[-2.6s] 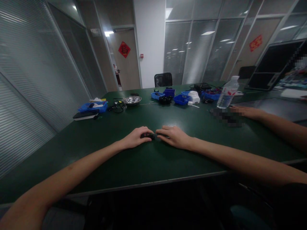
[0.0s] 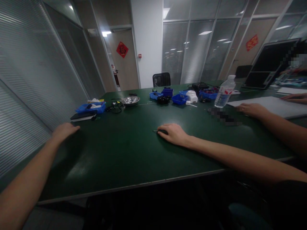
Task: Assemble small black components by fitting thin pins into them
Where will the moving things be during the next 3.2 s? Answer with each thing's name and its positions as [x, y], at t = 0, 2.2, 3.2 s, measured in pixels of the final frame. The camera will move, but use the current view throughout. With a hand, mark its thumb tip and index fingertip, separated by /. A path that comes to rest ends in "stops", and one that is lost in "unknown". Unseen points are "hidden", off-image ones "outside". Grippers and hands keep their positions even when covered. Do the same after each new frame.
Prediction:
left hand: [80, 128]/[74, 133] [77, 129]/[75, 130] [78, 129]/[80, 127]

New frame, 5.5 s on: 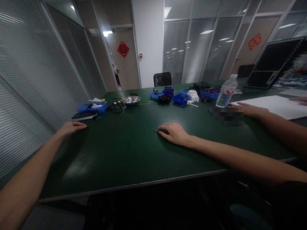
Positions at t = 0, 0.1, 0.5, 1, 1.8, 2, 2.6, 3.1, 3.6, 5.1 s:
small black component with green detail: hidden hidden [142, 135] [143, 138] [145, 139] [145, 139] [148, 141] [148, 141] [143, 138] hidden
black-handled tool with thin metal pin: [162, 131] [162, 131] [163, 133] [161, 137] [160, 138] [160, 138] [158, 140] [161, 134] stops
left hand: [91, 126]/[85, 127] [99, 128]/[96, 126] [147, 139]/[144, 134] [146, 140]/[147, 137] [147, 141]/[149, 139] [148, 141]/[150, 139] [151, 143]/[152, 142] [151, 145]/[153, 131] [146, 140]/[149, 137] [73, 129]/[72, 128]
right hand: [160, 133]/[158, 130] [160, 133]/[158, 130] [160, 135]/[157, 133] [159, 141]/[155, 137] [160, 142]/[155, 138] [159, 142]/[155, 138] [158, 145]/[153, 140] [159, 137]/[156, 133] stops

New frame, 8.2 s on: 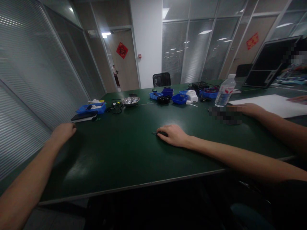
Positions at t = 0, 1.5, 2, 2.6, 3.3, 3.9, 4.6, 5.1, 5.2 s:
small black component with green detail: hidden hidden hidden hidden [83, 129] [146, 137] stops
left hand: [76, 130]/[75, 130] [80, 128]/[74, 131] [80, 127]/[74, 131] [79, 127]/[73, 131] [85, 129]/[83, 129] [150, 140]/[151, 136] [150, 140]/[151, 138] stops
right hand: [159, 135]/[157, 133] [158, 136]/[156, 133] [159, 135]/[156, 133] [159, 136]/[156, 133] [158, 136]/[156, 133] [158, 136]/[158, 135] [159, 140]/[157, 138] stops

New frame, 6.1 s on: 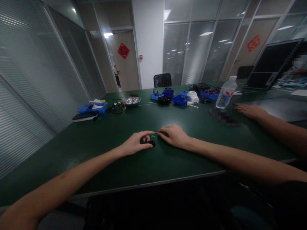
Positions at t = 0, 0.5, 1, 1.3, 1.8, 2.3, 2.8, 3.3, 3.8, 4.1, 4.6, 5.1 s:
small black component with green detail: [148, 142] [148, 140] [150, 134] [123, 129] [74, 129] [74, 128] [73, 129] [73, 130] [72, 131] [72, 131] [72, 131] [113, 125]
left hand: [153, 146]/[155, 135] [153, 143]/[153, 141] [152, 137]/[153, 135] [123, 132]/[126, 128] [75, 130]/[76, 130] [73, 131]/[76, 129] [73, 131]/[75, 129] [72, 130]/[73, 130] [72, 131]/[72, 130] [72, 131]/[73, 129] [75, 132]/[72, 131] [114, 127]/[113, 126]

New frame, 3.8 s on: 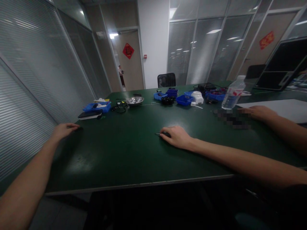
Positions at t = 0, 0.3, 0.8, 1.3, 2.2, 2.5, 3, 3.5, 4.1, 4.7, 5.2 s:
small black component with green detail: [78, 128] [77, 128] [77, 129] [116, 124] [147, 141] [146, 141] [146, 142] [148, 142] [149, 143] stops
black-handled tool with thin metal pin: [165, 134] [164, 134] [164, 134] [163, 134] [163, 137] [164, 138] [162, 140] [162, 142] [161, 142] [163, 135] [163, 135]
left hand: [77, 128]/[77, 127] [78, 129]/[78, 127] [80, 130]/[78, 129] [116, 126]/[116, 125] [152, 146]/[152, 140] [151, 145]/[152, 142] [150, 144]/[152, 142] [151, 144]/[153, 143] [152, 145]/[154, 143] [153, 146]/[155, 138] [154, 149]/[154, 146]
right hand: [161, 136]/[160, 134] [161, 136]/[160, 134] [161, 136]/[160, 134] [160, 137]/[160, 134] [160, 139]/[159, 137] [161, 142]/[159, 139] [160, 143]/[158, 141] [159, 146]/[157, 142] [159, 146]/[157, 143] [159, 137]/[159, 135] [159, 136]/[159, 135]

